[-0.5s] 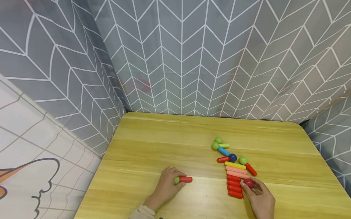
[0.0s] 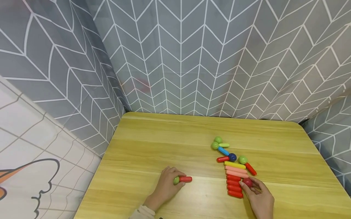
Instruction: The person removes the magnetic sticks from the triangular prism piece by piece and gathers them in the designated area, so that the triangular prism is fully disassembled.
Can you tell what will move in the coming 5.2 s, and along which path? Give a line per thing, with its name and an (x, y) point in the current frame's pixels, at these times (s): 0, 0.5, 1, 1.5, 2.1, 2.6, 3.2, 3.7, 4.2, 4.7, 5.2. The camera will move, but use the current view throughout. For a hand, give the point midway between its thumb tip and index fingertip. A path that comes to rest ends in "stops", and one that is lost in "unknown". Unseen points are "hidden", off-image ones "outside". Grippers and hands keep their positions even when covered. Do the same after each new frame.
right hand: (244, 180) (246, 179) (250, 179) (250, 176) (215, 173) (190, 179) (184, 182) (184, 183) (179, 183) stops

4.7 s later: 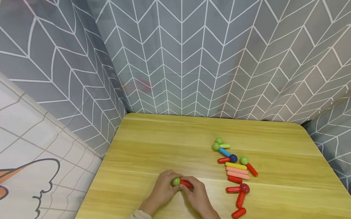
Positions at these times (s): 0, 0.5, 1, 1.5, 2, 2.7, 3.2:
green magnetic ball: (175, 182) (175, 182) (175, 182) (176, 181) (180, 179) (202, 181) (216, 176)
short red magnetic stick: (186, 184) (186, 184) (189, 186) (207, 187) (222, 193) (228, 199) (230, 198)
left hand: (182, 183) (182, 183) (182, 183) (182, 183) (186, 181) (207, 185) (221, 179)
right hand: (177, 184) (177, 183) (180, 186) (199, 187) (215, 193) (225, 198) (228, 199)

